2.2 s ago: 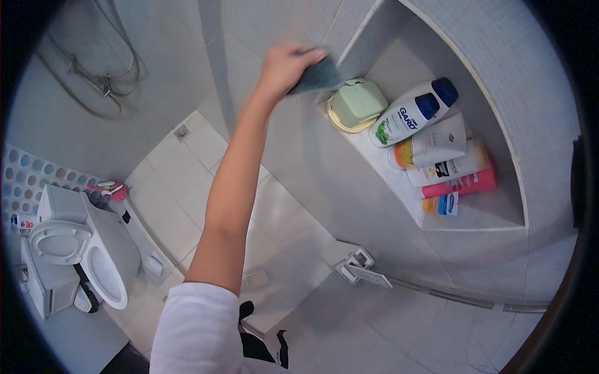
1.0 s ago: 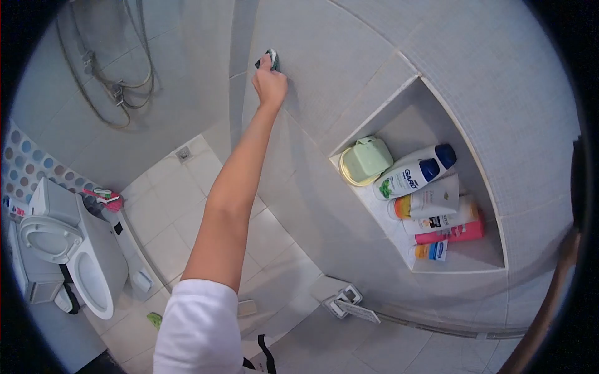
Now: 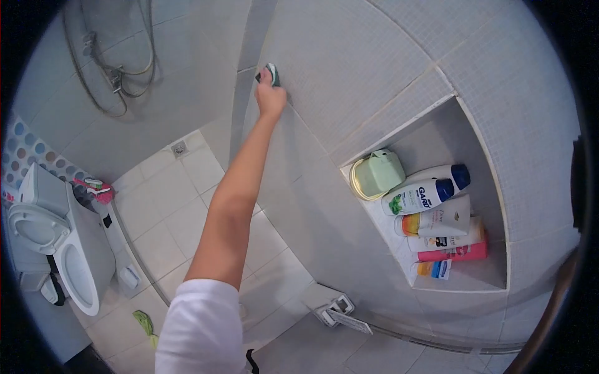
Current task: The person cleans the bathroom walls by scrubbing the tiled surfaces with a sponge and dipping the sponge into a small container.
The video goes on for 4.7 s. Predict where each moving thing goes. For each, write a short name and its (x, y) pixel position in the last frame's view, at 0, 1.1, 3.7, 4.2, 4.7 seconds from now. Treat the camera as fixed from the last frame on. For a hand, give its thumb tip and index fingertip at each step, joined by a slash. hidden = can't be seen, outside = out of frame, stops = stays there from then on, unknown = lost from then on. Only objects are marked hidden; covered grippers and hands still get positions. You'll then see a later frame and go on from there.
green scrubbing sponge: (270, 75) (295, 144) hidden (254, 46) outside
left hand: (279, 88)/(271, 76) (297, 146)/(280, 135) unknown

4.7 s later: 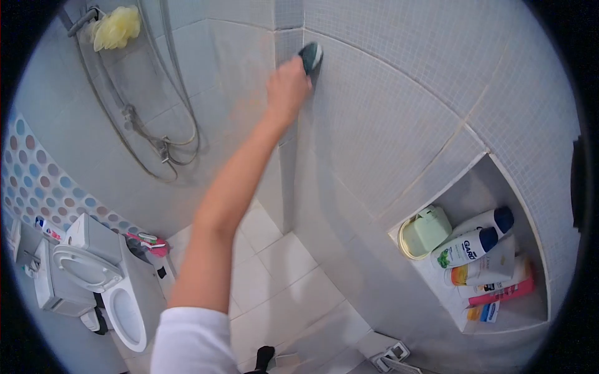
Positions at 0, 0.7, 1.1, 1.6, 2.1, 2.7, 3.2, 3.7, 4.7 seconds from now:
green scrubbing sponge: (311, 58) (302, 105) (307, 120) (353, 20) outside outside outside hidden hidden
left hand: (304, 73)/(296, 69) (300, 116)/(295, 104) (313, 118)/(303, 108) (354, 33)/(344, 14) outside outside outside unknown

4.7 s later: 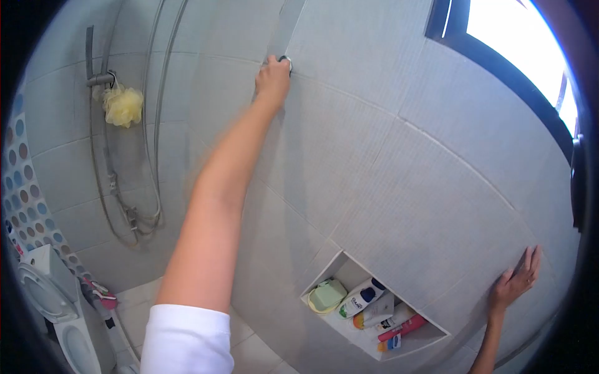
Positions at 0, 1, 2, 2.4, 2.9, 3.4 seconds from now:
green scrubbing sponge: (285, 65) (240, 191) (248, 226) (252, 234) (248, 239) (244, 234)
left hand: (281, 75)/(283, 68) (234, 196)/(238, 185) (251, 230)/(248, 216) (254, 238)/(250, 224) (251, 244)/(247, 232) (244, 242)/(241, 229)
right hand: (516, 269)/(532, 246) (519, 266)/(530, 247) (499, 269)/(521, 248) stops

